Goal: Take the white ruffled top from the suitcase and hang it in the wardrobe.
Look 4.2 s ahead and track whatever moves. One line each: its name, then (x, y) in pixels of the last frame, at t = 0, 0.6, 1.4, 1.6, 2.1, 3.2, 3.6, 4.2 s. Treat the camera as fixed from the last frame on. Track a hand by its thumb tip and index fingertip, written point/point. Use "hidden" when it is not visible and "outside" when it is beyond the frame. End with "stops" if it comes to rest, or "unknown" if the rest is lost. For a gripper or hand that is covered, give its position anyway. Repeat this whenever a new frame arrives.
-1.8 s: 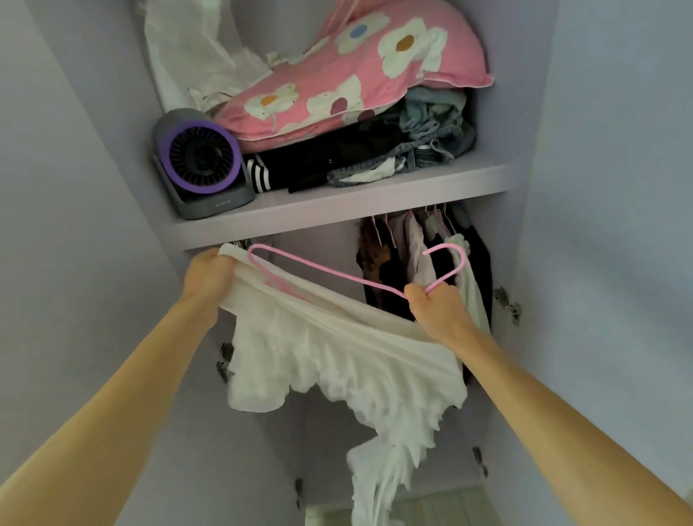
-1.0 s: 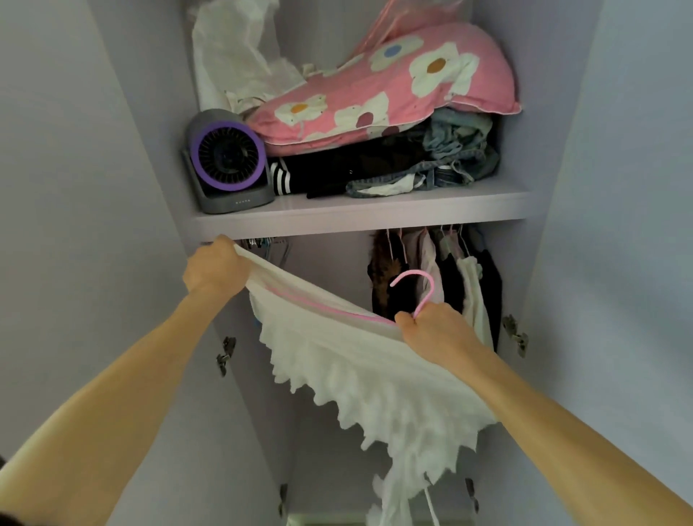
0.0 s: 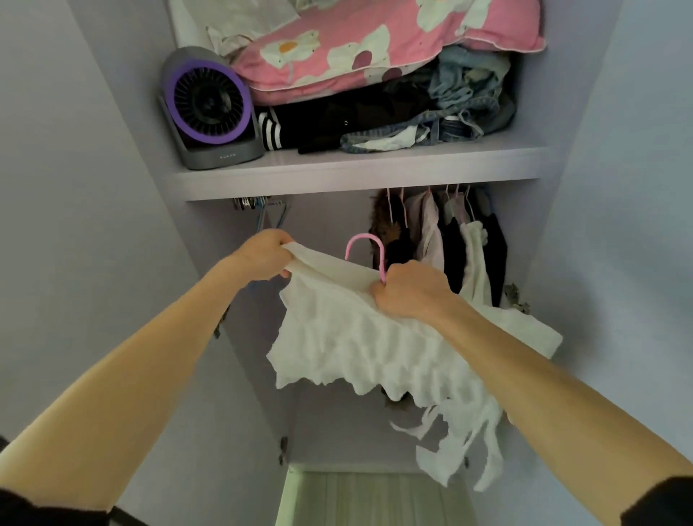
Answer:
white ruffled top: (384, 345) (385, 326) (363, 342) (349, 342) (311, 366) (309, 345) (311, 354) (308, 352)
pink plastic hanger: (382, 280) (391, 259) (364, 280) (349, 284) (347, 298) (300, 279) (304, 278) (296, 264)
left hand: (281, 254)/(294, 255) (268, 286)/(273, 301) (250, 299)/(246, 264) (304, 300)/(302, 291) (277, 271)/(268, 298) (305, 285)/(309, 293) (307, 292)/(288, 304) (324, 265)/(324, 287)
right hand: (377, 280)/(394, 294) (396, 247)/(410, 271) (379, 269)/(389, 294) (362, 275)/(372, 300) (342, 299)/(361, 315) (383, 274)/(381, 273) (358, 289)/(379, 323) (369, 284)/(380, 312)

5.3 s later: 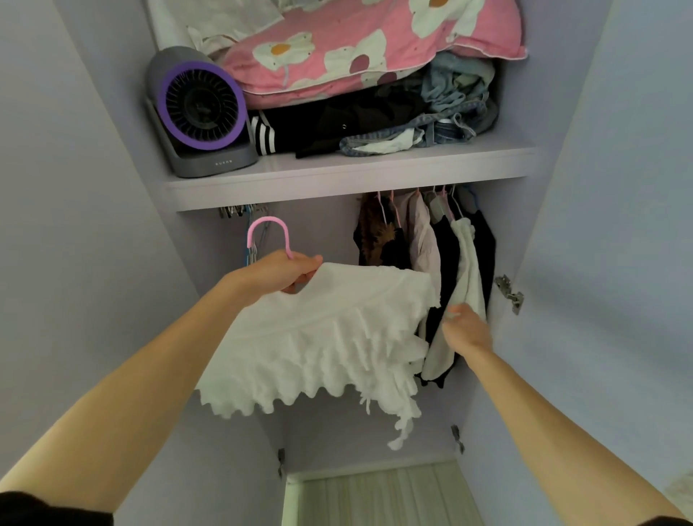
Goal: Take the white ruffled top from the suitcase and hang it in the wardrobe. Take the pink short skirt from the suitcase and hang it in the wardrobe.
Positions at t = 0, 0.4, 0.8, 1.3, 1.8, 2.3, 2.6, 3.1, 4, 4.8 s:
white ruffled top: (323, 336) (327, 347) (356, 342) (350, 297) (353, 271) (345, 266) (359, 279) stops
pink plastic hanger: (289, 254) (303, 270) (330, 268) (346, 227) (359, 193) (349, 207) (357, 205) stops
left hand: (323, 259)/(297, 275) (333, 281)/(317, 297) (290, 259)/(286, 235) (300, 187)/(294, 153) (301, 186)/(294, 154) (299, 191)/(293, 156) (309, 221)/(315, 183) (493, 428)/(512, 415) outside outside
right hand: (452, 321)/(448, 314) (379, 301)/(387, 315) (379, 295)/(385, 308) (359, 261)/(361, 265) (359, 237)/(360, 239) (358, 247)/(368, 239) (386, 236)/(381, 224) outside/(579, 516) outside outside

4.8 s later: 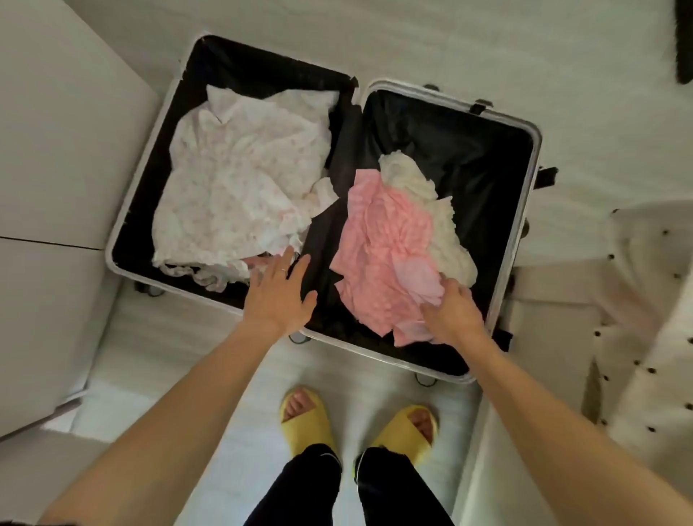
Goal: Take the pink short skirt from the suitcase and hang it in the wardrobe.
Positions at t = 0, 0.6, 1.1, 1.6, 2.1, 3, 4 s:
left hand: (314, 288)/(304, 251) (323, 292)/(305, 267) unknown
right hand: (423, 305)/(443, 282) (437, 278)/(447, 282) unknown

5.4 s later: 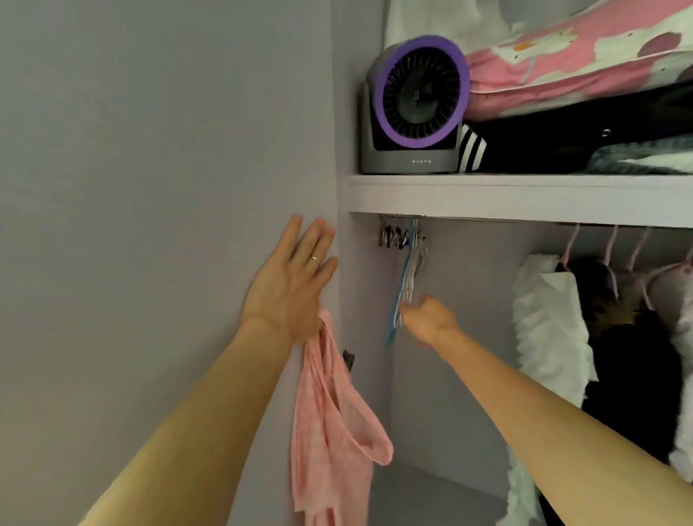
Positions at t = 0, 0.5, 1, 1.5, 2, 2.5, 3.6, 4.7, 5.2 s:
pink short skirt: (334, 434) (330, 423) (335, 478) outside outside outside hidden outside outside
white wire hanger: (414, 284) (435, 270) (512, 285) outside outside hidden outside outside outside
left hand: (330, 299)/(343, 246) (331, 298)/(342, 246) (349, 332)/(347, 356) (543, 423)/(587, 452) outside outside outside outside outside
right hand: (403, 300)/(410, 312) (436, 276)/(435, 296) (544, 307)/(568, 367) unknown

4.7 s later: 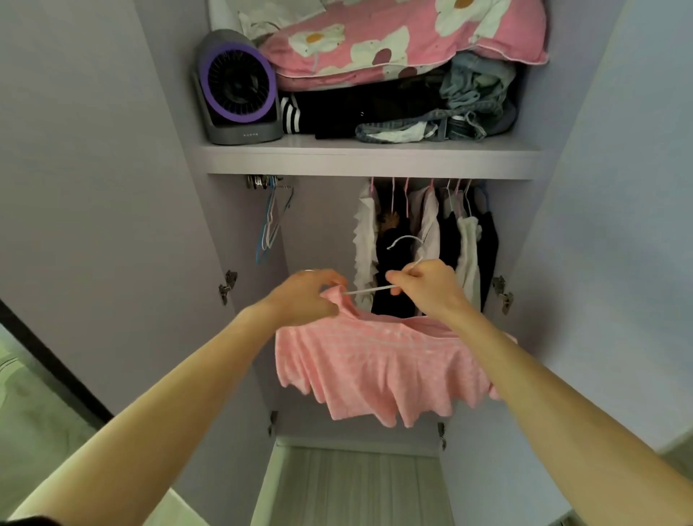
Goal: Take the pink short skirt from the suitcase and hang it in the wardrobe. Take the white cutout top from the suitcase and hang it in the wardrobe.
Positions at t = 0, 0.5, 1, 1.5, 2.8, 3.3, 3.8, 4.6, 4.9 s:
pink short skirt: (384, 363) (342, 363) (370, 370) (322, 370) (343, 298) (345, 239) (357, 257) stops
white wire hanger: (384, 289) (360, 276) (360, 291) (318, 257) hidden (335, 195) (339, 194) (329, 195) hidden
left hand: (335, 311)/(345, 286) (351, 272)/(347, 277) (356, 277)/(349, 295) (295, 254)/(290, 229) (206, 234)/(206, 209) unknown
right hand: (391, 272)/(394, 297) (436, 300)/(441, 331) (423, 308)/(443, 339) (380, 286)/(384, 303) (332, 252)/(339, 254) (336, 212)/(342, 204) (344, 220)/(356, 213) (351, 300)/(353, 282) (468, 422)/(465, 401)

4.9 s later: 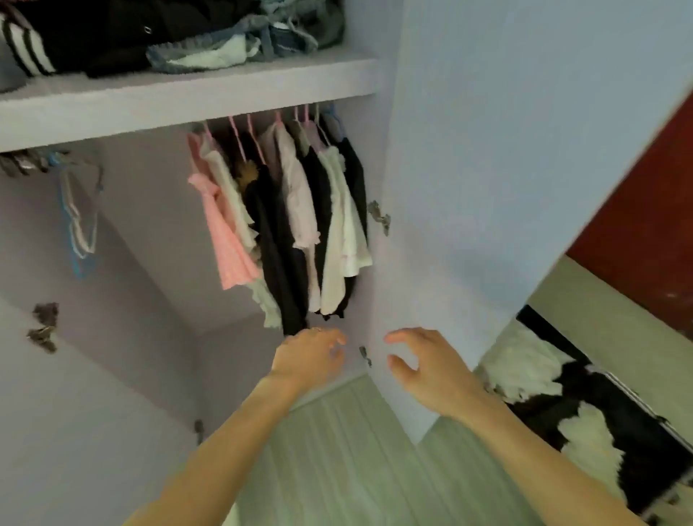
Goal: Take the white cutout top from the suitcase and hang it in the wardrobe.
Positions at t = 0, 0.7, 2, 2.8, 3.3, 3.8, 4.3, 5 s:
white cutout lace top: (593, 447) (593, 447) (594, 455) (684, 401) outside (604, 418) (354, 441) (295, 456)
left hand: (339, 347)/(348, 337) (651, 433)/(643, 441) (540, 420)/(544, 402) (647, 384)/(634, 382) outside (650, 395)/(639, 381) (289, 418)/(286, 417) (205, 389)/(209, 398)
right hand: (392, 354)/(383, 335) outside (602, 470)/(618, 486) outside outside (656, 420)/(639, 348) (448, 357)/(454, 383) (237, 360)/(268, 370)

